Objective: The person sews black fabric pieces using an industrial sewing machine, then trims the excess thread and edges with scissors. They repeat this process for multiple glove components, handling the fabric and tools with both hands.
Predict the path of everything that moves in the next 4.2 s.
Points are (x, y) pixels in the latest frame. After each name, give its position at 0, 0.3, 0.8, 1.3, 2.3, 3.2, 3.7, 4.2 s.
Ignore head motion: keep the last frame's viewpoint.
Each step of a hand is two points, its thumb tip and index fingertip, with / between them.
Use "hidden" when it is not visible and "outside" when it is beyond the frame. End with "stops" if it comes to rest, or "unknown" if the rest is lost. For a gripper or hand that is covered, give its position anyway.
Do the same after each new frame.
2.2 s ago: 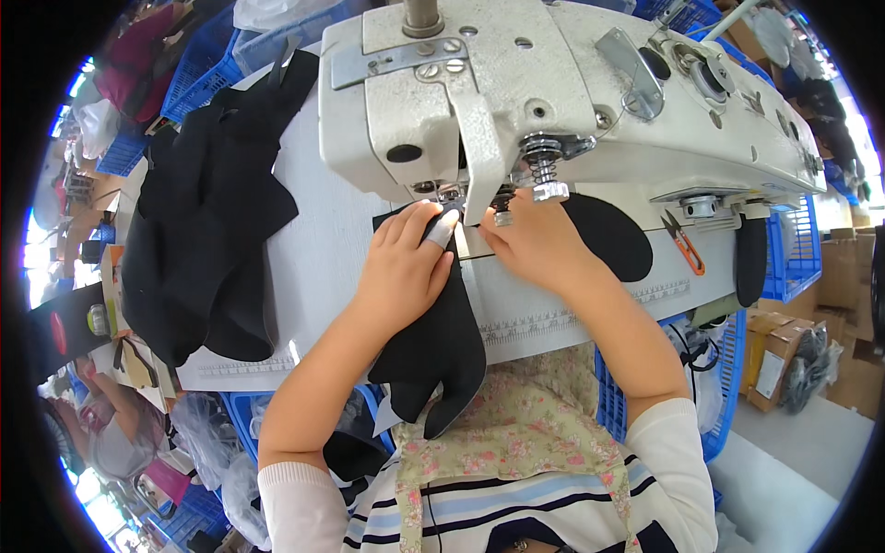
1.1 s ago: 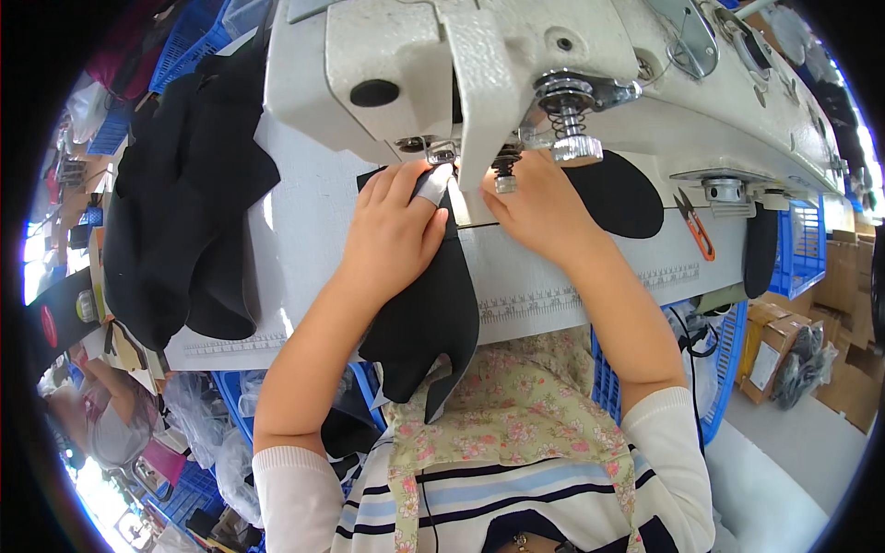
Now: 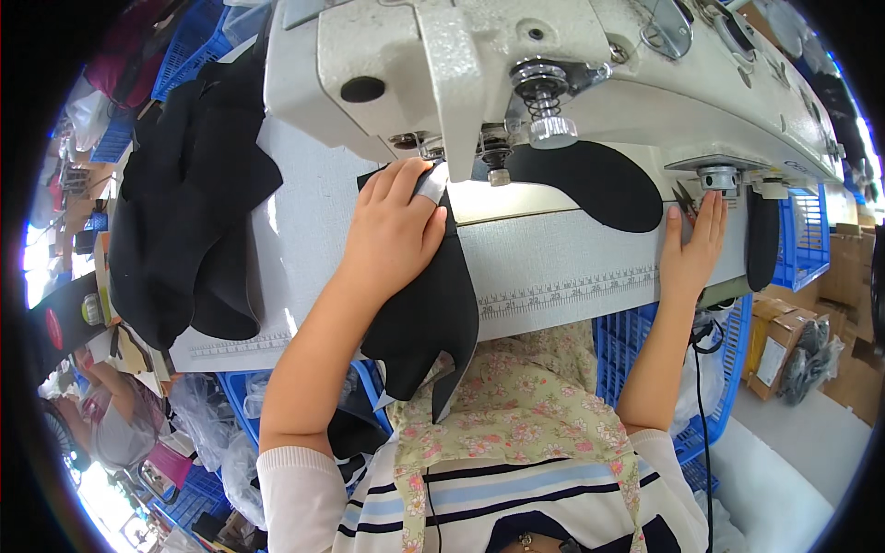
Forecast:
large black fabric piece with gray lining: (429, 300) (429, 300) (436, 299) (441, 305) (403, 258) (396, 267) (378, 228) (365, 197)
oval black fabric piece: (595, 180) (595, 180) (610, 189) (550, 265) (500, 276) (483, 251) (475, 237) (472, 223)
left hand: (440, 213)/(436, 181) (440, 213)/(438, 182) (461, 240)/(433, 189) (452, 244)/(432, 209) (443, 266)/(443, 207) (425, 229)/(431, 178) (432, 247)/(428, 188) (414, 254)/(424, 200)

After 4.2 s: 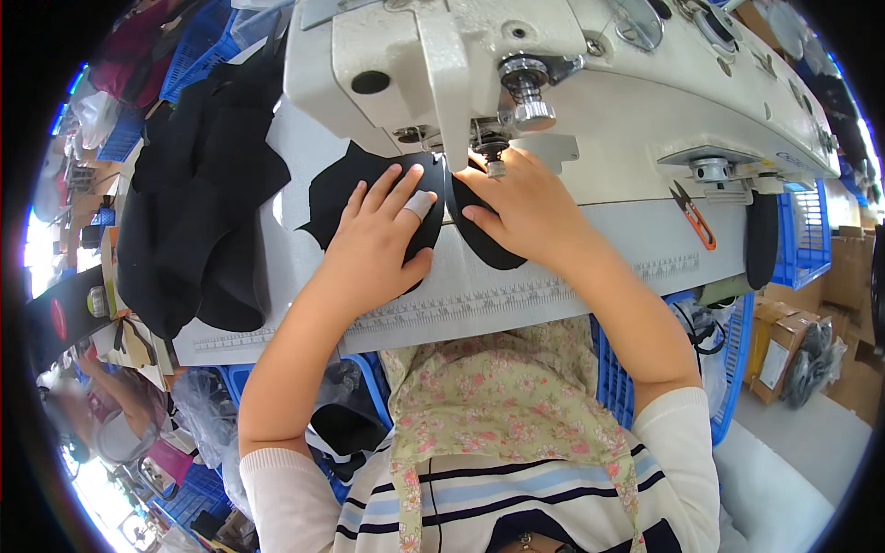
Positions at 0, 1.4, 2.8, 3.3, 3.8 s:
large black fabric piece with gray lining: (371, 194) (345, 170) (336, 189) (314, 170) (312, 155)
oval black fabric piece: (474, 221) (473, 184) (469, 178) (471, 165) hidden
left hand: (417, 250)/(427, 197) (423, 213)/(414, 165) (414, 247)/(413, 241) (423, 219)/(421, 216) (424, 208)/(423, 205)
right hand: (476, 213)/(472, 180) (473, 174)/(504, 170) (504, 198)/(505, 196) (491, 188)/(492, 184) (477, 187)/(479, 184)

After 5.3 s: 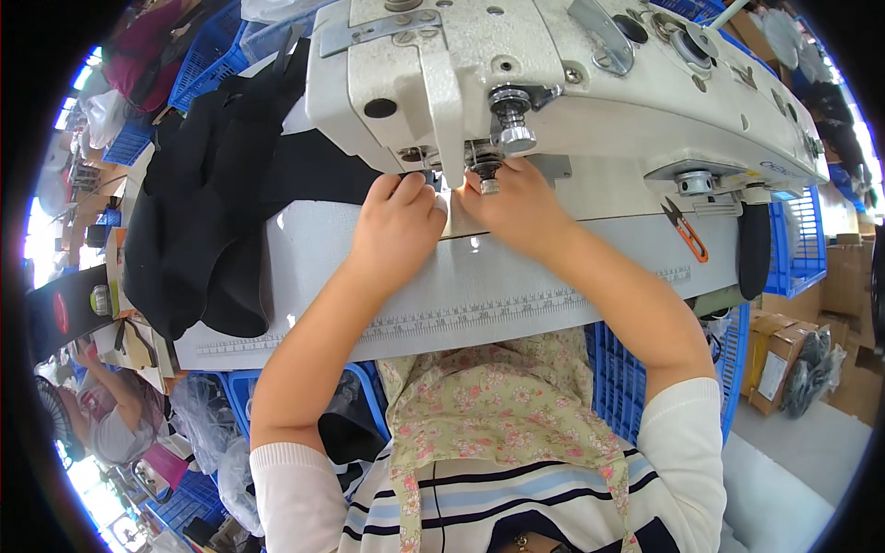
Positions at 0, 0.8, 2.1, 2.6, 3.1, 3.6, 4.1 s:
large black fabric piece with gray lining: (325, 169) (323, 172) (345, 187) (355, 197) (355, 195) (359, 193) (339, 200)
oval black fabric piece: hidden hidden (491, 177) (516, 167) (511, 165) hidden hidden
left hand: (429, 226)/(425, 221) (409, 224)/(413, 207) (407, 228)/(407, 220) (425, 236)/(424, 231) (432, 223)/(428, 218) (401, 232)/(407, 190) (402, 235)/(407, 211)
right hand: (478, 201)/(470, 194) (487, 197)/(474, 184) (494, 202)/(495, 195) (472, 212)/(465, 199) (471, 206)/(465, 197) (510, 206)/(490, 171) (493, 190)/(497, 177)

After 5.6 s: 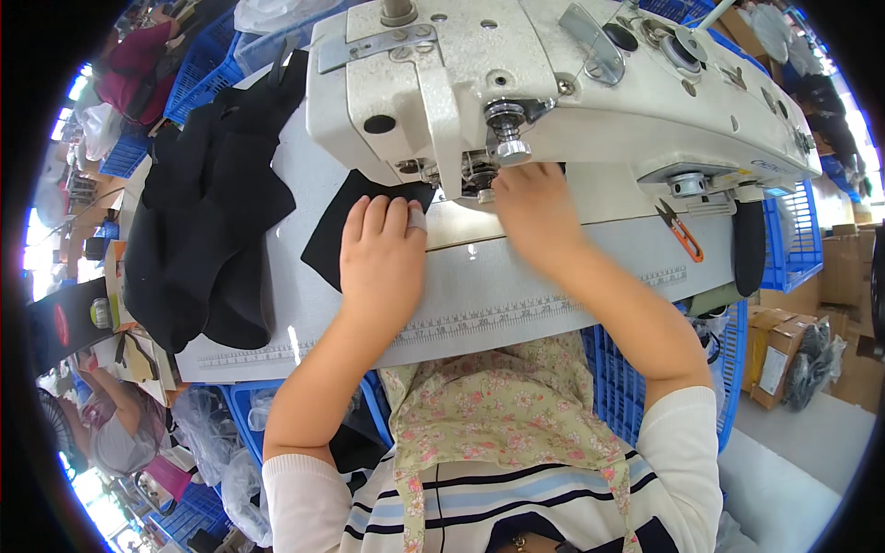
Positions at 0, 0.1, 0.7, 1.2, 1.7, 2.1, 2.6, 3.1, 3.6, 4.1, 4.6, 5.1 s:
large black fabric piece with gray lining: (346, 210) (343, 212) (371, 214) (375, 206) (387, 202) (389, 204) (389, 205) (392, 198) (400, 197) (385, 193) (379, 192) (389, 192)
oval black fabric piece: (532, 169) (531, 169) (521, 183) (514, 177) (514, 176) (518, 177) (520, 183) (519, 181) (518, 183) (516, 180) (510, 177) (504, 175)
left hand: (414, 239)/(412, 219) (410, 244)/(410, 225) (424, 257)/(424, 239) (432, 242)/(429, 228) (429, 246)/(427, 240) (427, 251)/(430, 232) (431, 251)/(433, 235) (430, 244)/(432, 232) (424, 248)/(433, 229) (425, 232)/(427, 219) (428, 229)/(428, 222) (425, 224)/(427, 213)
right hand: (496, 202)/(499, 201) (498, 205)/(501, 203) (474, 234)/(476, 225) (465, 219)/(468, 213) (501, 216)/(500, 208) (477, 237)/(476, 224) (470, 236)/(471, 217) (467, 230)/(467, 216) (477, 240)/(477, 225) (471, 232)/(473, 220) (492, 206)/(488, 191) (499, 202)/(497, 193)

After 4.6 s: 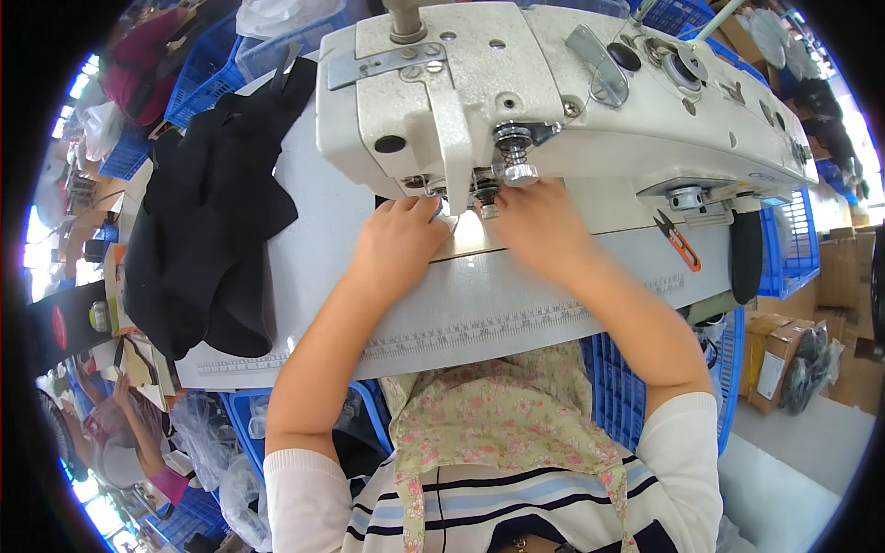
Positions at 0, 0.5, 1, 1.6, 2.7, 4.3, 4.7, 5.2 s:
large black fabric piece with gray lining: (383, 202) (394, 202) (394, 198) (396, 198) hidden (403, 207) (415, 204) (418, 208)
left hand: (432, 240)/(432, 232) (429, 235)/(430, 224) (421, 229)/(424, 220) (420, 229)/(424, 216) (418, 232)/(415, 225) (405, 233)/(404, 228) (421, 242)/(422, 234) (408, 232)/(411, 219)
right hand: (495, 218)/(492, 203) (502, 214)/(500, 205) (490, 226)/(487, 221) (479, 230)/(473, 219) (454, 240)/(456, 231) (486, 219)/(482, 213) (473, 234)/(477, 234) (485, 222)/(486, 219)

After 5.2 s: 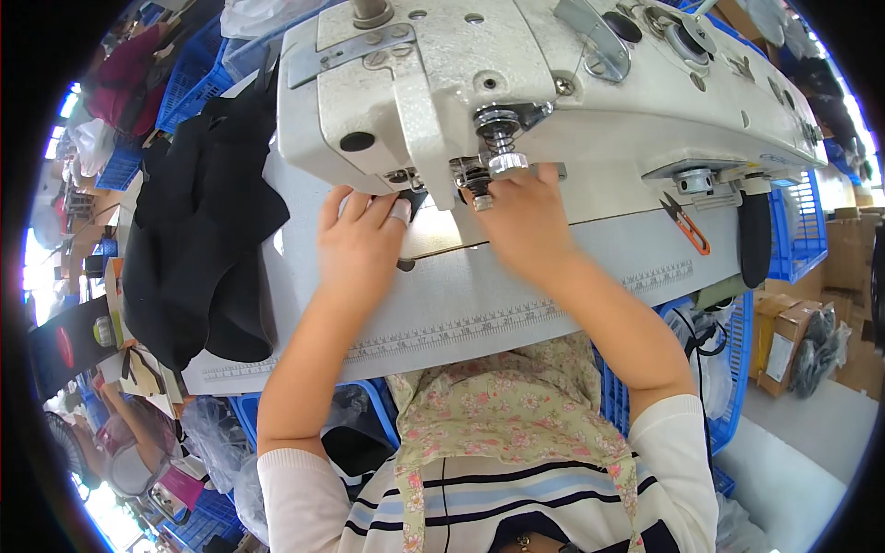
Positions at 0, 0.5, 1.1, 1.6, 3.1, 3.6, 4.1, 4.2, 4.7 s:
large black fabric piece with gray lining: (409, 202) (414, 199) hidden hidden hidden hidden (250, 265) (278, 333) (409, 444)
oval black fabric piece: hidden hidden hidden hidden hidden hidden (284, 246) (310, 315) (436, 456)
orange thread snips: (687, 225) (687, 225) (687, 225) (687, 225) (687, 225) (681, 221) (669, 239) (651, 246) (460, 519)
left hand: (401, 227)/(403, 213) (420, 235)/(421, 223) (414, 228)/(419, 215) (408, 226)/(411, 212) (400, 214)/(402, 211) (380, 157)/(382, 135) (230, 281)/(222, 262) (254, 352)/(238, 330) (397, 476)/(384, 459)
right hand: (481, 211)/(482, 209) (468, 225)/(473, 223) (474, 219)/(476, 218) (477, 212)/(479, 213) (477, 209)/(480, 208) (660, 227)/(662, 207) (658, 238)/(665, 221) (640, 244)/(637, 229) (455, 465)/(422, 431)

